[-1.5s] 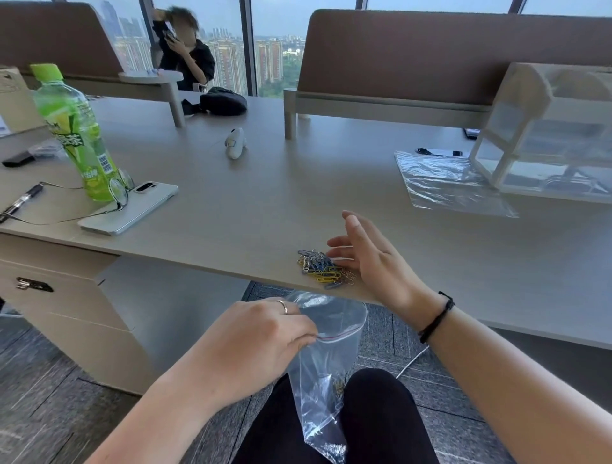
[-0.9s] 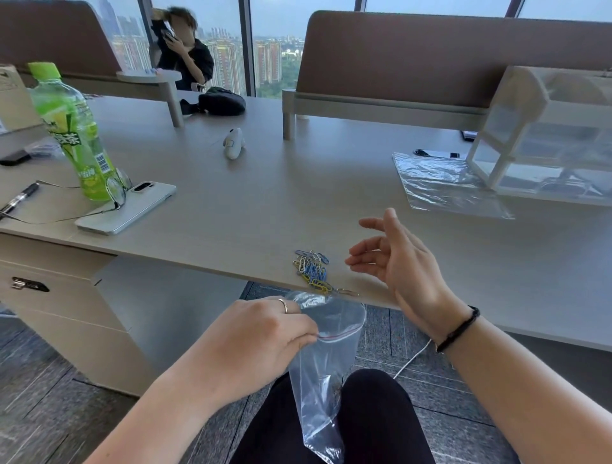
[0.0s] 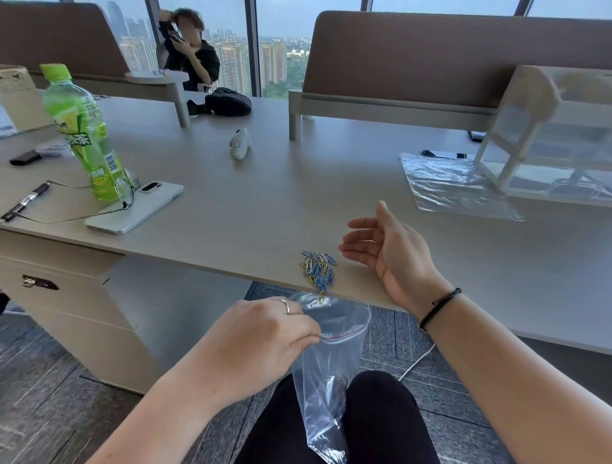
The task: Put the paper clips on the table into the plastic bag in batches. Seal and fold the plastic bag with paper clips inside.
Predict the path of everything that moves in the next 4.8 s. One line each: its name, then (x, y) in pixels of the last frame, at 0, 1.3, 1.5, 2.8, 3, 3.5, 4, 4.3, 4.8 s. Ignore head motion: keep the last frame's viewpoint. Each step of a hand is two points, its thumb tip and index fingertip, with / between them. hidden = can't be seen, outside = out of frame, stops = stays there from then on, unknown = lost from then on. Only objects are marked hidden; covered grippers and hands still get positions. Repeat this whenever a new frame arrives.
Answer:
colored paper clips: (318, 270) hidden hidden (359, 441) (414, 351) (381, 285) (372, 266) (370, 250) (370, 250)
clear zip bag with red seal line: (327, 371) (329, 374) (329, 375) (334, 310) (357, 236) (343, 231) (347, 230) (348, 214) (349, 212)
left hand: (318, 333)/(321, 338) (319, 332)/(322, 335) (319, 331)/(324, 334) (300, 184)/(287, 192) (301, 104)/(283, 110) (306, 126)/(310, 128) (313, 155)/(308, 151) (342, 174)/(346, 162) (355, 233)/(342, 189)
right hand: (376, 204)/(348, 227) (327, 226)/(290, 274) (348, 215)/(300, 253) (456, 254)/(450, 249) (478, 174)/(480, 177) (396, 136)/(417, 140) (385, 160)/(392, 151) (341, 215)/(329, 201) (344, 224)/(338, 194)

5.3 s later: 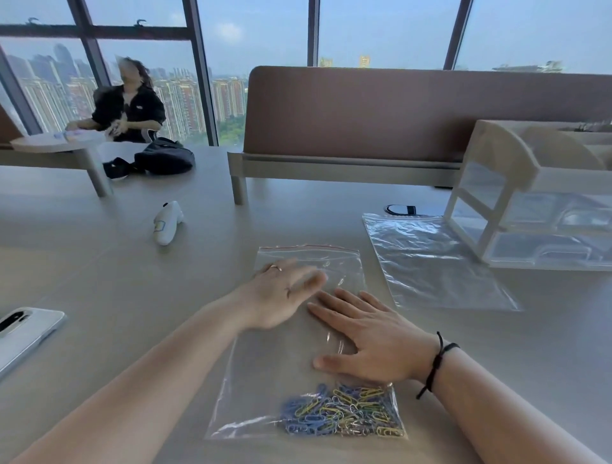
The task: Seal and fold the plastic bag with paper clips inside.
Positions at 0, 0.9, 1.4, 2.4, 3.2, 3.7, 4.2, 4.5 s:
colored paper clips: (341, 411) (341, 411) (341, 411) (331, 403) (334, 391) stops
clear zip bag with red seal line: (308, 335) (308, 335) (301, 333) (305, 327) (318, 307) stops
left hand: (328, 285)/(319, 262) (318, 282)/(299, 254) (276, 264)/(267, 238) (316, 236)/(331, 209) (361, 228)/(358, 230) (359, 230)/(358, 234) (358, 231)/(350, 237) (363, 235)/(363, 243)
right hand: (316, 358)/(308, 297) (311, 271)/(323, 247) (328, 266)/(335, 253) (351, 254)/(350, 249) (367, 232)/(370, 241) (363, 231)/(366, 240) (369, 232)/(368, 239) (368, 227)/(368, 238)

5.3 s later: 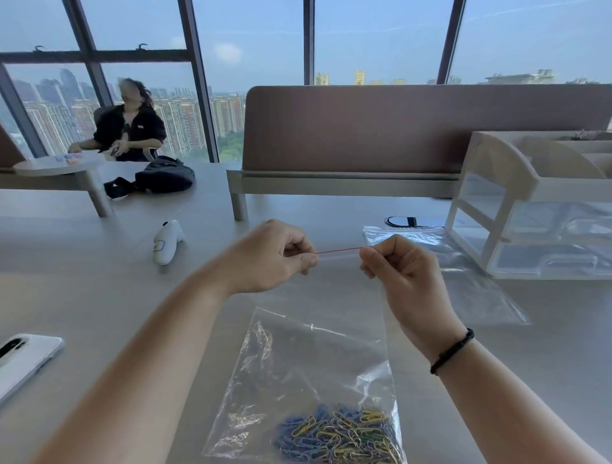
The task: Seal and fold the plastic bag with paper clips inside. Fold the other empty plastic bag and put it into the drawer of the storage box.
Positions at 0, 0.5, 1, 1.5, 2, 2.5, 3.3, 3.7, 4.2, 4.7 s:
colored paper clips: (338, 435) (339, 437) (340, 437) (339, 436) (336, 435) (327, 444) (275, 297) (290, 297) stops
clear zip bag with red seal line: (316, 349) (316, 348) (316, 349) (298, 346) (300, 393) (302, 402) (266, 278) stops
left hand: (316, 258)/(311, 268) (257, 252)/(252, 264) (250, 252)/(243, 261) (224, 232)/(225, 241) (188, 311)/(216, 320) (266, 447)/(267, 387) (253, 297)/(240, 268) (281, 324)/(278, 279) (312, 292)/(302, 271) (435, 313)/(426, 302)
right hand: (362, 252)/(367, 266) (383, 243)/(385, 255) (381, 250)/(382, 262) (356, 269)/(352, 272) (381, 329)/(376, 337) outside/(345, 400) (285, 296)/(285, 282) (281, 297)/(287, 269) (411, 275)/(413, 252) (457, 298)/(459, 291)

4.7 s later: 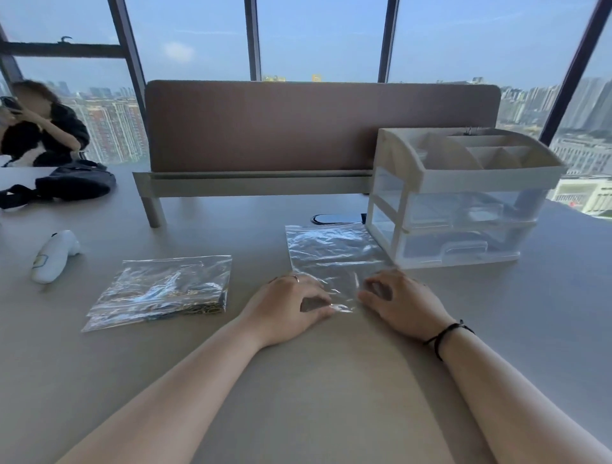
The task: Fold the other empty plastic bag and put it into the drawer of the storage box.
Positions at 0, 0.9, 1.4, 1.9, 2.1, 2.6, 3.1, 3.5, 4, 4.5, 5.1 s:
empty clear zip bag: (337, 260) (336, 259) (330, 287) (347, 297) (342, 303) (342, 297) (339, 290) (343, 285) (347, 305) (405, 310) (404, 305)
left hand: (336, 309)/(331, 299) (324, 300)/(323, 264) (281, 316)/(288, 315) (281, 264)/(280, 261) (287, 262)/(270, 244) (346, 332)/(341, 324) (339, 328)/(332, 299) (303, 278)/(311, 284) (319, 299)/(295, 262) (380, 308)/(383, 298) (384, 311)/(386, 281)
right hand: (359, 292)/(366, 284) (377, 277)/(379, 285) (402, 317)/(400, 314) (403, 260)/(395, 266) (394, 264)/(391, 274) (361, 301)/(371, 297) (365, 302)/(363, 306) (390, 260)/(389, 253) (394, 281)/(400, 299) (492, 250)/(478, 257) (512, 253)/(492, 258)

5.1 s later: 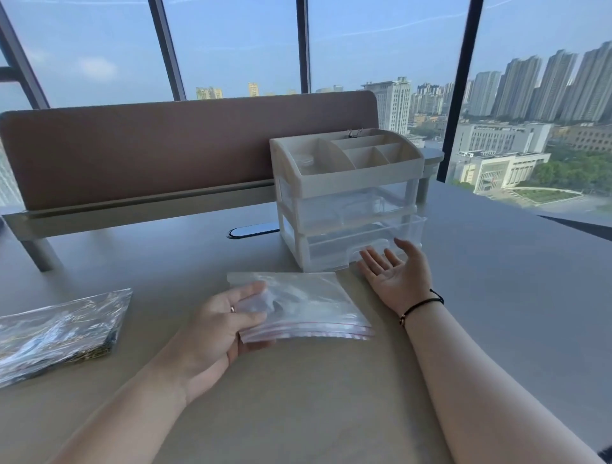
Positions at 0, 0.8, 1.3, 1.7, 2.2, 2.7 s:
empty clear zip bag: (299, 306) (376, 250) (379, 259) (351, 241) stops
clear plastic storage box drawer: (365, 245) (396, 270) (394, 268) (385, 265) (359, 240) (355, 239)
left hand: (266, 318)/(270, 289) (365, 260)/(367, 249) (345, 265)/(344, 259) (340, 230)/(341, 241) (326, 283)/(320, 257) (305, 284)/(303, 263)
right hand: (389, 240)/(382, 247) (422, 271)/(410, 279) (414, 272)/(406, 278) (404, 269)/(401, 271) (374, 248)/(374, 248) (353, 256)/(360, 245)

